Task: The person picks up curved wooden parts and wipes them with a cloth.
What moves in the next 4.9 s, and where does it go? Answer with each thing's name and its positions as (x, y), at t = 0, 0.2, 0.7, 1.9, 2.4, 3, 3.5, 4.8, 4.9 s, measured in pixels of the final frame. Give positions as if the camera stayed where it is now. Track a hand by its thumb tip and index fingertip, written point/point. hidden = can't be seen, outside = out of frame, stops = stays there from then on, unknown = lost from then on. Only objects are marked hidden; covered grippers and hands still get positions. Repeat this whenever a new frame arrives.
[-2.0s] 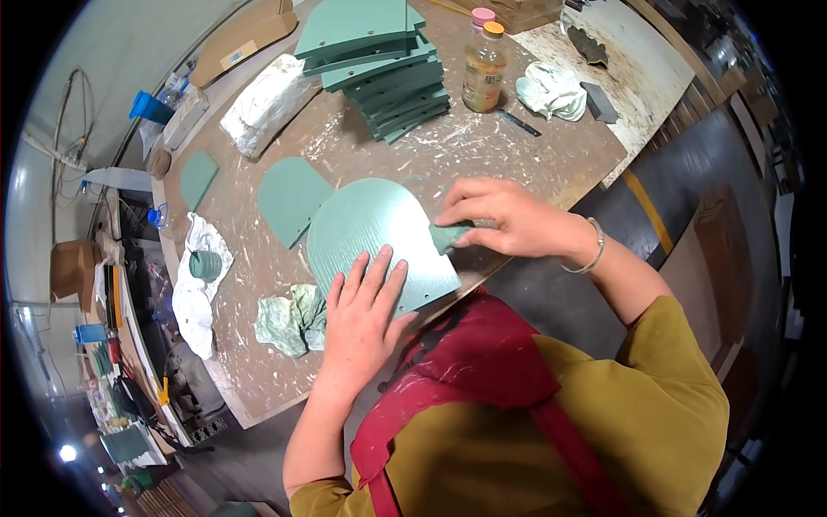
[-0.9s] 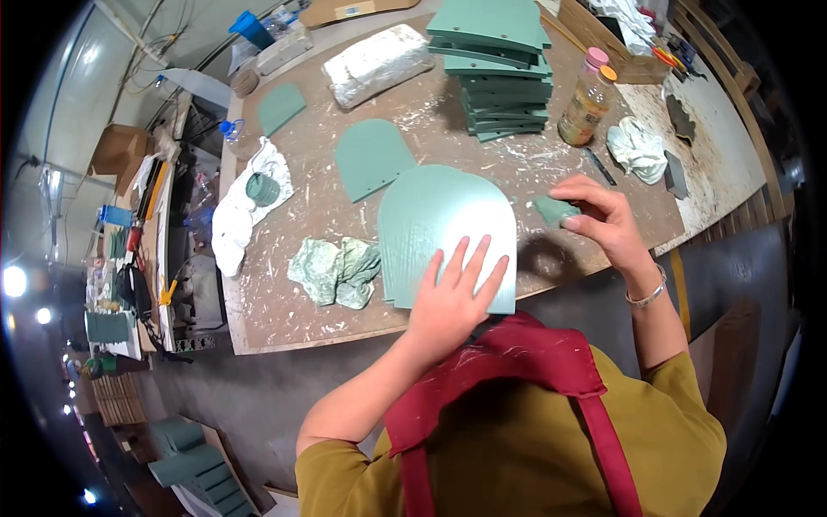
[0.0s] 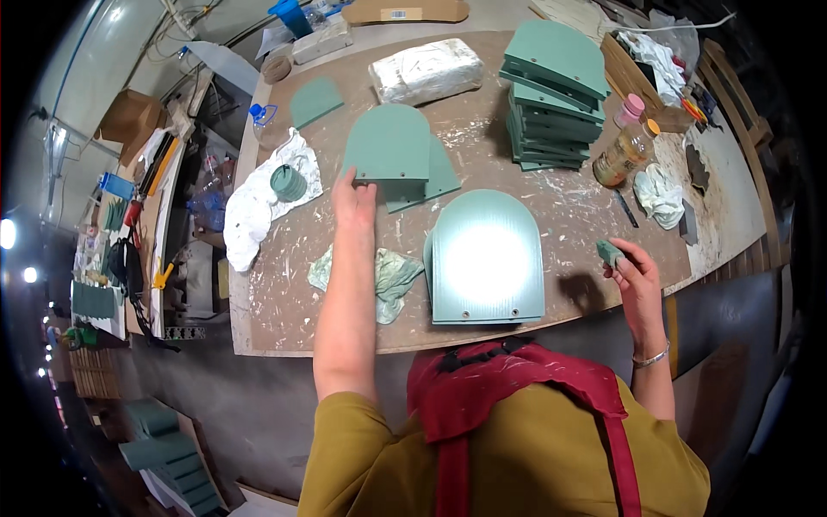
small green sanding pad: (609, 253) (602, 243) (602, 243) (434, 267) (429, 321) (425, 261) (440, 201) (541, 244) (546, 299)
green arched wooden panel: (388, 145) (380, 140) (418, 168) stops
green arched wooden panel: (487, 257) (487, 257) (487, 257) (472, 294) (479, 266) (483, 264) (488, 266) (496, 267) (499, 266)
left hand: (351, 167)/(352, 161) (340, 163)/(342, 155) (461, 187)/(458, 168) (540, 316)/(535, 262) (541, 320)/(532, 266) (535, 323)/(532, 268) (514, 301)/(509, 243) (485, 286)/(490, 227) (484, 286)/(491, 228)
right hand: (618, 261)/(610, 240) (613, 251)/(604, 230) (613, 251)/(604, 230) (445, 270)/(428, 252) (442, 323)/(426, 314) (436, 264)/(427, 251) (442, 209)/(445, 194) (544, 255)/(545, 233) (551, 315)/(550, 289)

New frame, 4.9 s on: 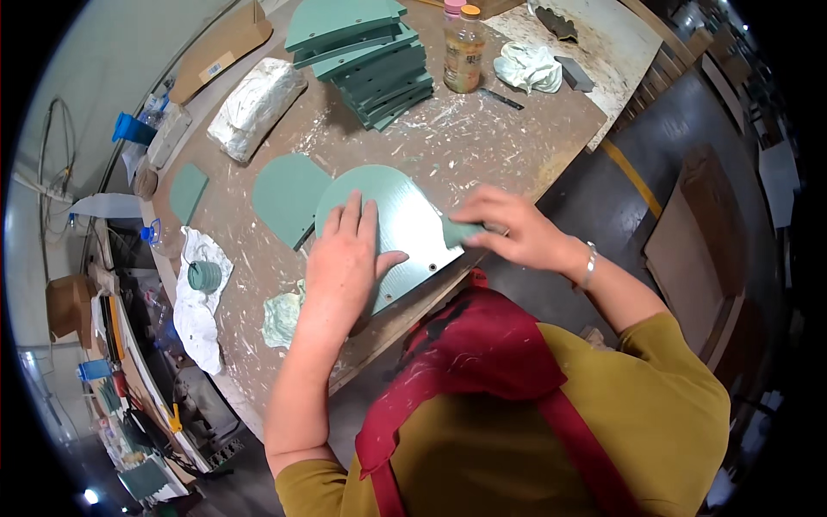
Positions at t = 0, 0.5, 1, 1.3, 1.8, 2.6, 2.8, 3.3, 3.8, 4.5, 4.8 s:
small green sanding pad: (459, 231) (486, 270) (371, 337) (443, 290) (482, 229) (511, 168) (470, 170) (438, 144) (463, 202) (428, 197) (415, 117)
green arched wooden panel: (386, 234) (387, 237) (385, 245) (382, 249) (388, 233) (376, 227) (368, 206) (368, 206) (367, 220) (327, 233) (350, 218)
left hand: (396, 257)/(367, 203) (397, 252)/(380, 196) (405, 245)/(398, 194) (355, 187)/(338, 153) (372, 186)/(364, 157) (319, 212)/(337, 200) (307, 220)/(316, 210) (300, 237)/(287, 207) (430, 281)/(408, 227) (360, 247)/(338, 228) (417, 255)/(408, 215)
right hand: (474, 243)/(456, 220) (500, 282)/(486, 257) (383, 356)/(374, 334) (441, 305)/(447, 277) (483, 243)/(485, 216) (530, 173)/(514, 157) (482, 169)/(471, 155) (453, 136)/(442, 136) (479, 195)/(460, 185) (441, 186)/(421, 182) (427, 110)/(408, 102)

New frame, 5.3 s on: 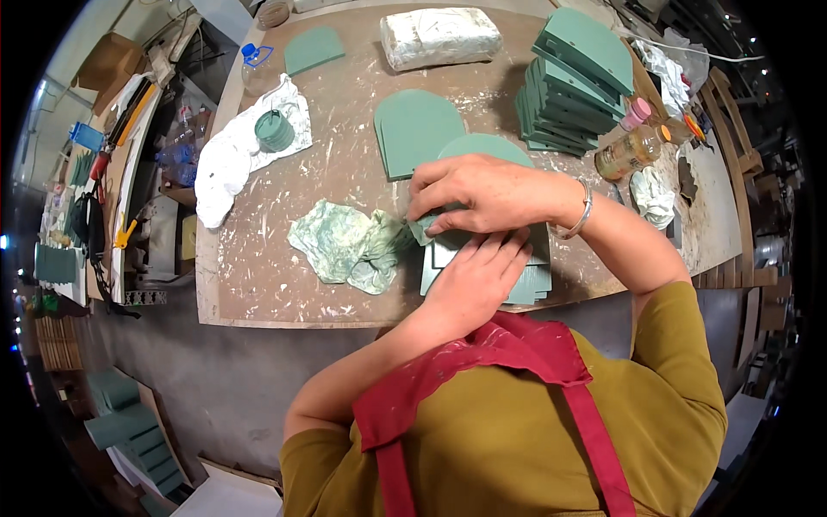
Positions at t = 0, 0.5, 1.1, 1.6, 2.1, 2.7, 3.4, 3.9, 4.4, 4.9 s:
small green sanding pad: (425, 226) (430, 252) (508, 124) (541, 180) (445, 225) (427, 212) (437, 164) (510, 141) (537, 165) (558, 198)
green arched wooden panel: (487, 200) (484, 197) (485, 204) (491, 207) (490, 200) (488, 203) (489, 210) (492, 208) (497, 207) (500, 211)
left hand: (503, 276)/(526, 245) (503, 275)/(525, 243) (501, 278)/(517, 240) (482, 283)/(483, 240) (543, 278)/(545, 224) (550, 272)/(550, 219) (526, 253)/(531, 199) (529, 252)/(533, 199) (489, 242)/(500, 184) (481, 237)/(498, 180)
right hand: (436, 231)/(419, 217) (443, 247)/(436, 240) (519, 133)/(504, 116) (551, 184)/(543, 166) (460, 233)/(442, 213) (440, 218)/(426, 209) (444, 166)/(436, 149) (508, 139)/(512, 131) (537, 165)/(545, 162) (558, 211)/(562, 195)

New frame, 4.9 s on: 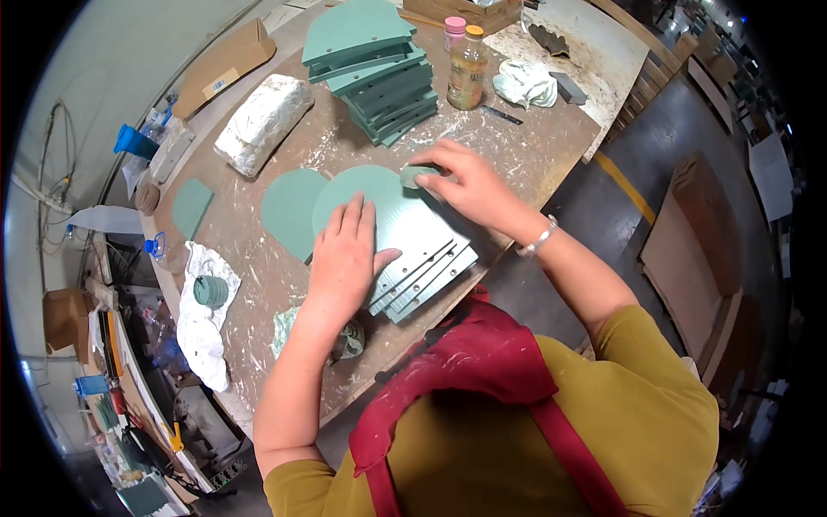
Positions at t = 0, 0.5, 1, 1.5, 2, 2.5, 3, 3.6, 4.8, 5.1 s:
small green sanding pad: (417, 177) (451, 191) (405, 167) (381, 161) (410, 164) (391, 154) (376, 165) (468, 212) (465, 249) (468, 230)
left hand: (391, 255)/(366, 204) (389, 255)/(364, 204) (388, 268)/(364, 212) (390, 268)/(364, 213) (391, 268)/(364, 214) (395, 266)/(367, 214) (395, 264)/(369, 211) (382, 260)/(375, 208) (333, 223)/(330, 234) (337, 222)/(333, 228)
right hand: (425, 187)/(420, 170) (464, 195)/(446, 174) (412, 166)/(389, 156) (401, 161)/(377, 152) (421, 163)/(401, 157) (403, 154)/(381, 144) (392, 163)/(370, 155) (475, 223)/(470, 199) (468, 260)/(464, 237) (470, 241)/(466, 215)

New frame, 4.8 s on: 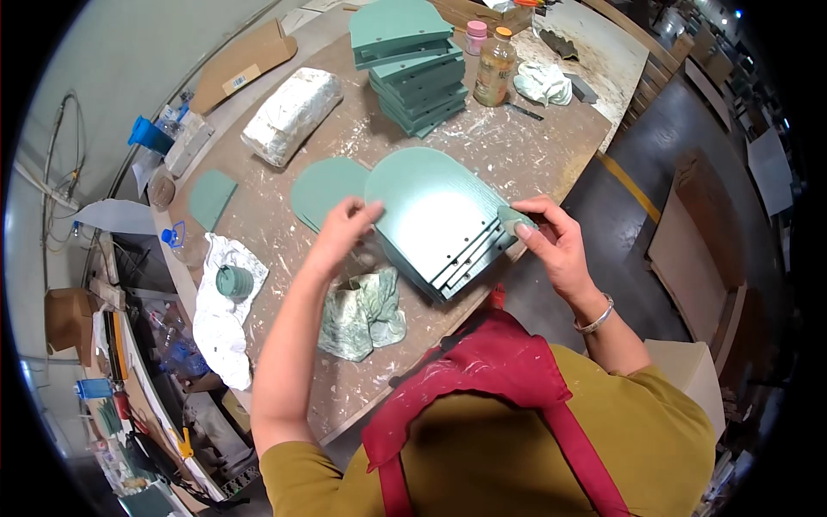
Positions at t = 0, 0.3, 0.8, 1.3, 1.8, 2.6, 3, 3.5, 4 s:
small green sanding pad: (514, 221) (518, 203) (531, 185) (533, 186) (514, 187) (504, 170) (455, 139) (400, 260) (371, 200)
green arched wooden panel: (430, 211) (432, 210) (395, 178) (304, 172) (324, 184) (337, 188) stops
left hand: (378, 203)/(371, 216) (381, 203)/(375, 211) (332, 179)/(326, 170) (263, 178)/(258, 179) (284, 192)/(280, 192) (466, 266)/(456, 219) (502, 249)/(492, 209) (499, 233)/(491, 198) (501, 237)/(491, 206)
right hand: (518, 231)/(512, 211) (521, 213)/(515, 189) (536, 193)/(529, 174) (539, 191)/(532, 175) (521, 194)/(513, 177) (521, 165)/(506, 163) (469, 139)/(450, 133) (414, 247)/(403, 257) (374, 193)/(364, 196)

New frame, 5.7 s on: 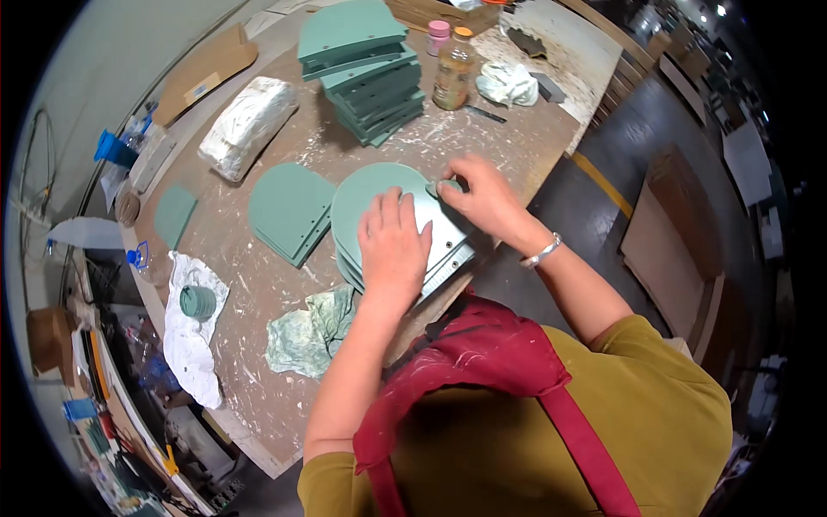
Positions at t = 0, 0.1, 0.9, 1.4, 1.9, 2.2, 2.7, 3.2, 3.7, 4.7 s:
small green sanding pad: (446, 189) (467, 213) (431, 281) (473, 238) (506, 212) (496, 224) (474, 221) (501, 179) (463, 178) (487, 214)
green arched wooden panel: (394, 224) (395, 223) (408, 226) (403, 226) (403, 229) (406, 228) (401, 229) (396, 229) (386, 198) (416, 231)
crumpled green-stained cloth: (310, 333) (310, 333) (310, 333) (310, 333) (310, 333) (310, 333) (310, 333) (310, 333) (310, 333) (298, 254)
left hand: (428, 227)/(408, 196) (424, 225)/(409, 195) (385, 223)/(363, 181) (404, 234)/(399, 197) (366, 210)/(334, 162) (372, 217)/(346, 170) (370, 224)/(345, 164) (353, 215)/(331, 201) (343, 182)/(333, 168) (289, 261)/(265, 224)
right hand: (442, 188)/(451, 178) (465, 215)/(475, 204) (437, 295)/(438, 273) (478, 253)/(480, 234) (507, 226)/(507, 202) (507, 231)/(496, 213) (492, 225)/(471, 207) (511, 188)/(498, 166) (482, 194)/(457, 162) (509, 232)/(481, 199)

